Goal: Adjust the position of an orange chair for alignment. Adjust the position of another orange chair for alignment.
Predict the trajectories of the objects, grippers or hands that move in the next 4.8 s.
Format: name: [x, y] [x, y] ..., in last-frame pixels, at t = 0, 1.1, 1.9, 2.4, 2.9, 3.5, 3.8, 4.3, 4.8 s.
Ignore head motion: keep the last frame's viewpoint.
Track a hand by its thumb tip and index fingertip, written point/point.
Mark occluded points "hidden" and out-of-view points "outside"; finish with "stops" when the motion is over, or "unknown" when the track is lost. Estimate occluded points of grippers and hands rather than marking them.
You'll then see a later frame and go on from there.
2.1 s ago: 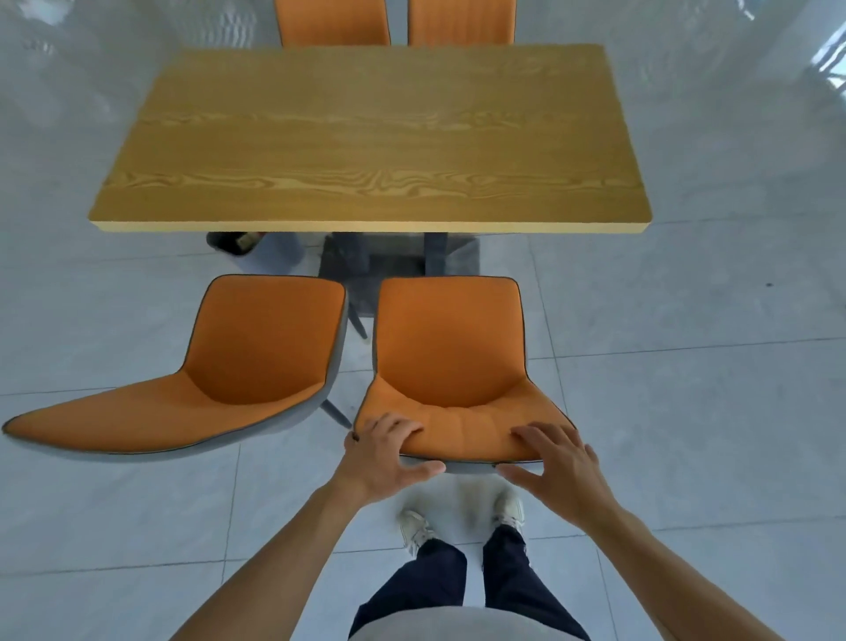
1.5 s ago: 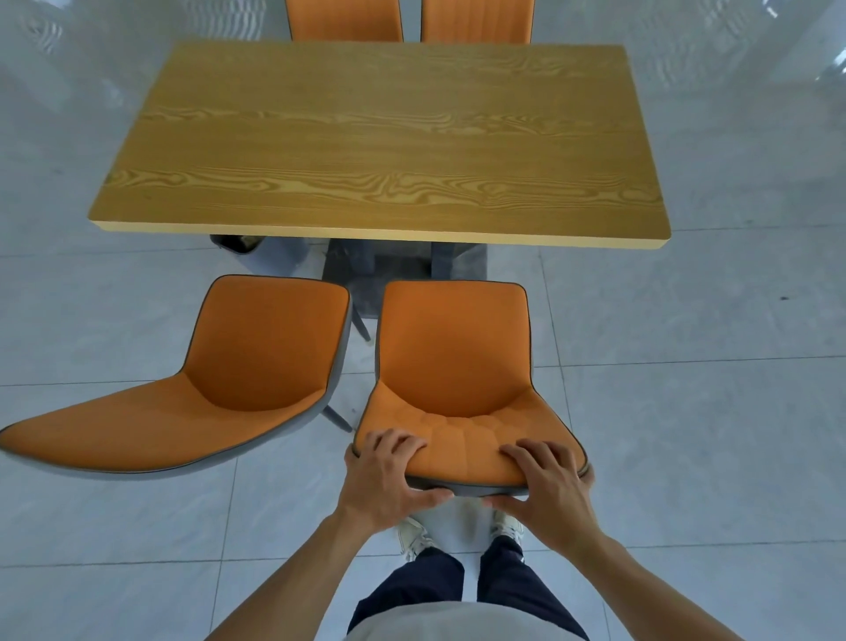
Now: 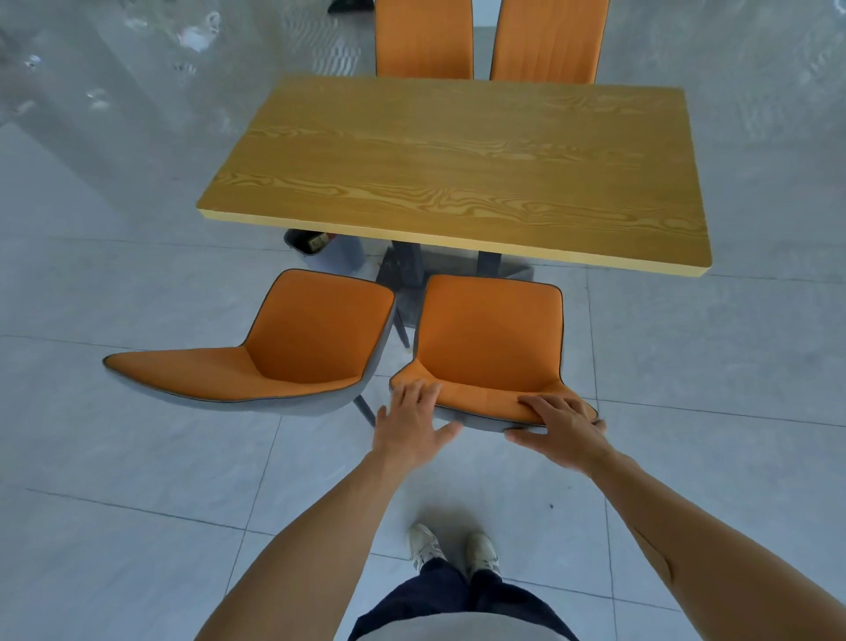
orange chair: [486, 359] [465, 357] stops
orange chair: [293, 350] [293, 350] [293, 350] [271, 347] [262, 346] [264, 337] [276, 327] [284, 316] [272, 315]
left hand: [460, 422]/[436, 383] [48, 553]/[56, 522] [66, 401]/[76, 377] [126, 376]/[148, 357] [129, 383]/[163, 360] [158, 377]/[186, 355] [186, 368]/[209, 346] [211, 360]/[230, 340] [207, 360]/[227, 340]
right hand: [505, 432]/[521, 402] [125, 491]/[145, 453] [143, 389]/[167, 368] [178, 389]/[204, 374] [155, 395]/[211, 375] [170, 382]/[230, 364] [199, 370]/[256, 355] [221, 360]/[277, 346] [225, 364]/[277, 348]

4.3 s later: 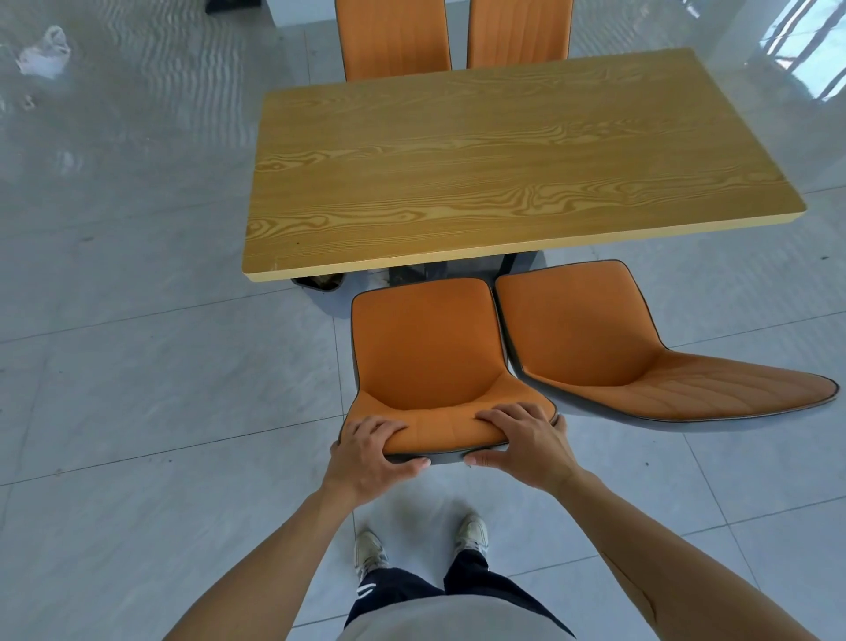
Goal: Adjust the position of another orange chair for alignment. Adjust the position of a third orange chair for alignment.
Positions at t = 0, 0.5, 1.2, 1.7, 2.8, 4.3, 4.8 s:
left hand: [427, 458]/[404, 424] [428, 460]/[402, 425] [413, 459]/[394, 429] [250, 457]/[249, 440] outside outside outside
right hand: [466, 456]/[477, 413] [468, 458]/[478, 415] [467, 451]/[476, 421] [309, 431]/[329, 409] outside outside outside

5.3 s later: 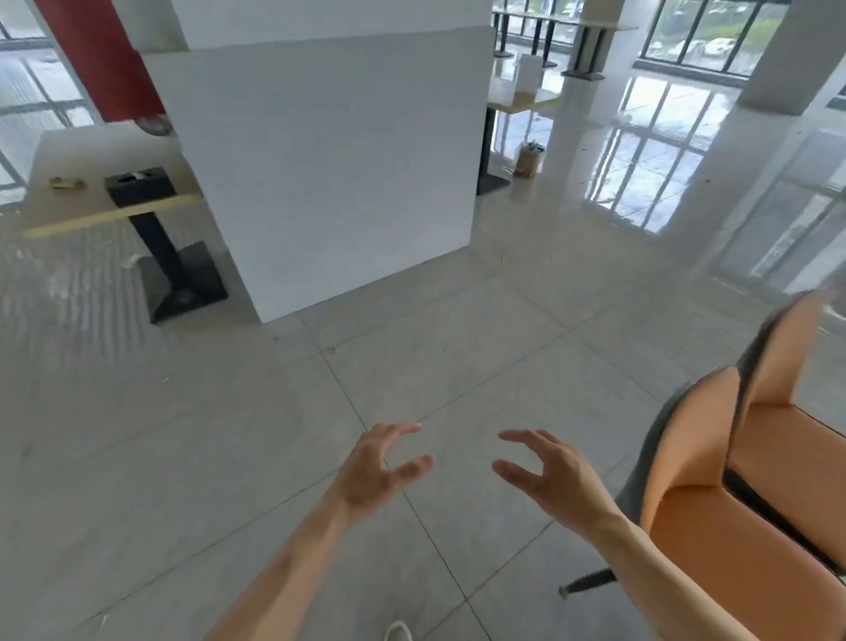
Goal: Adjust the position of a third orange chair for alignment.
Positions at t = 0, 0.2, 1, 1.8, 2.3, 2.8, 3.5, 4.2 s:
orange chair: [714, 509] [714, 509] [714, 509] [714, 509] [721, 493] [713, 504] [720, 522] [764, 571]
left hand: [431, 461]/[425, 426] [448, 405]/[445, 379] [593, 294]/[594, 281] [707, 295]/[723, 308] [728, 363]/[748, 386] [707, 375]/[728, 402] [717, 391]/[744, 418] [769, 424]/[797, 451]
right hand: [497, 463]/[499, 432] [509, 420]/[516, 398] [633, 304]/[641, 300] [721, 319]/[740, 337] [708, 389]/[721, 420] [692, 383]/[695, 429] [719, 391]/[715, 445] [769, 425]/[763, 481]

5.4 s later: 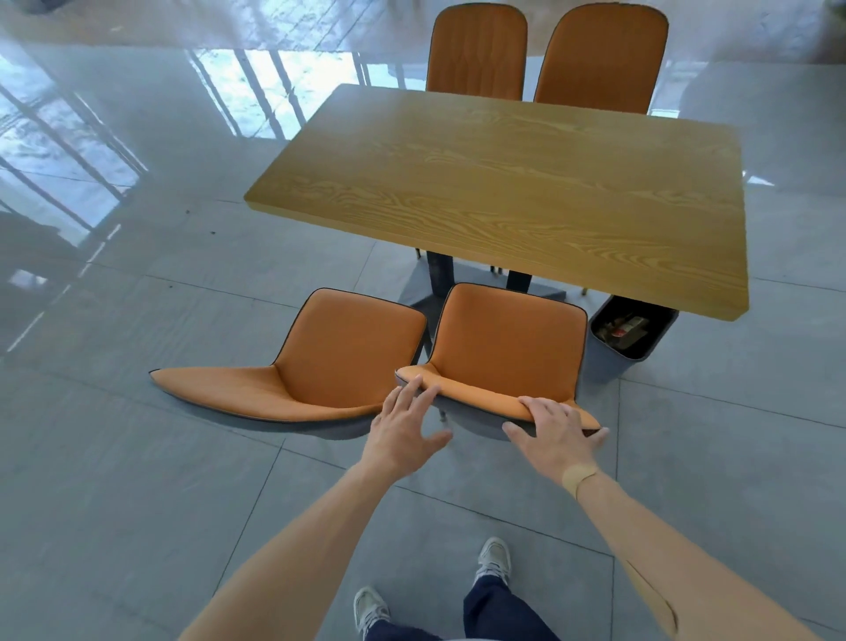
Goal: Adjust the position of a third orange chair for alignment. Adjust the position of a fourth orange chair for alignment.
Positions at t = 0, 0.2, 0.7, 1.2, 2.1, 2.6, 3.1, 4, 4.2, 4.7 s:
orange chair: [328, 373] [328, 373] [328, 373] [328, 373] [328, 373] [312, 369] [313, 372] [320, 363] [326, 357] [339, 338]
left hand: [450, 429]/[436, 383] [415, 456]/[400, 421] [181, 564]/[176, 528] [54, 555]/[57, 519] [154, 394]/[171, 363] [165, 400]/[201, 375] [178, 404]/[209, 374] [195, 382]/[221, 358] [204, 372]/[228, 350] [231, 345]/[251, 328]
right hand: [505, 418]/[523, 395] [476, 429]/[499, 398] [253, 509]/[268, 469] [124, 502]/[141, 462] [217, 409]/[251, 386] [218, 417]/[257, 402] [194, 410]/[261, 394] [209, 386]/[271, 375] [218, 376]/[278, 366] [247, 348]/[300, 342]

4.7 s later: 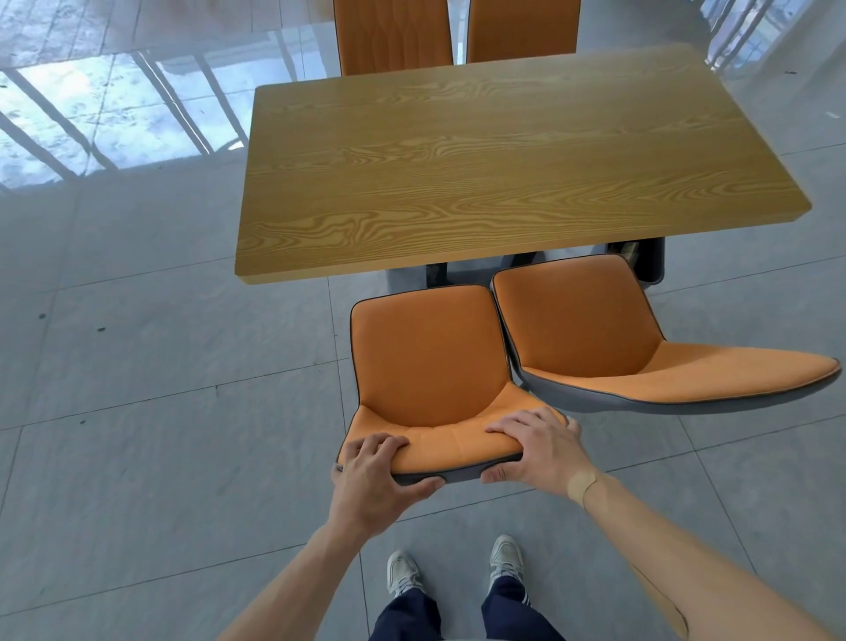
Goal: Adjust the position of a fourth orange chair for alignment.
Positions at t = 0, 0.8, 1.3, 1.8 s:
orange chair: [434, 390] [437, 377] [434, 370] [437, 370]
left hand: [441, 478]/[407, 439] [443, 461]/[410, 426] stops
right hand: [478, 471]/[485, 425] [479, 454]/[486, 412] stops

